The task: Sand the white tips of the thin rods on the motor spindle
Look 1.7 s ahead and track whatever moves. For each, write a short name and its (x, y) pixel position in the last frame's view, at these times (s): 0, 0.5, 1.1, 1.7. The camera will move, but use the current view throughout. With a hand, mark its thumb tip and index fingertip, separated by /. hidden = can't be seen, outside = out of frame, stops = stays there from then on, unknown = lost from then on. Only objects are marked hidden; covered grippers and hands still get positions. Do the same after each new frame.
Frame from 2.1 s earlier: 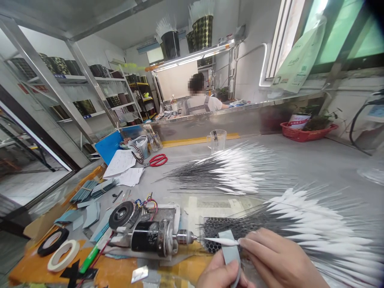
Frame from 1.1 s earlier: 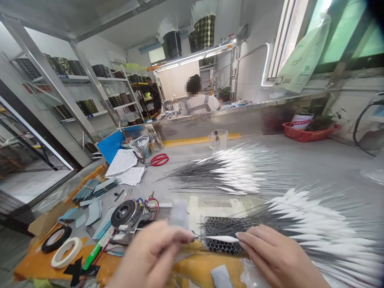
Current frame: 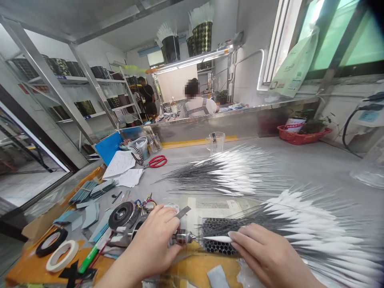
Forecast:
narrow dark grey sandpaper strip: (183, 212) (211, 224) (225, 219) (225, 218)
left hand: (177, 243)/(178, 236) (222, 254)/(216, 236) (228, 246)/(215, 246) (230, 248)/(216, 247)
right hand: (242, 243)/(233, 240) (242, 242)/(239, 248) (244, 243)/(236, 249) (243, 241)/(242, 256)

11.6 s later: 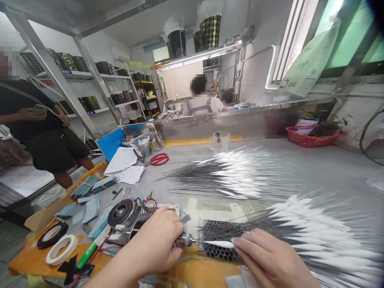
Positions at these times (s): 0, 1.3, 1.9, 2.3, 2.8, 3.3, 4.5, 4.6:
narrow dark grey sandpaper strip: (185, 219) (186, 215) (186, 213) (185, 217) (186, 214) (185, 215) (184, 211) (185, 211)
left hand: (176, 244)/(175, 244) (181, 247)/(179, 239) (176, 240)/(178, 237) (186, 253)/(179, 245) (179, 241)/(179, 237) (179, 241)/(180, 241) (178, 240)/(180, 237) (178, 241)/(180, 238)
right hand: (245, 248)/(234, 247) (245, 248)/(238, 253) (244, 247)/(242, 255) (243, 251)/(237, 248) (247, 245)/(242, 247) (245, 247)/(243, 259) (242, 247)/(238, 252) (241, 245)/(238, 251)

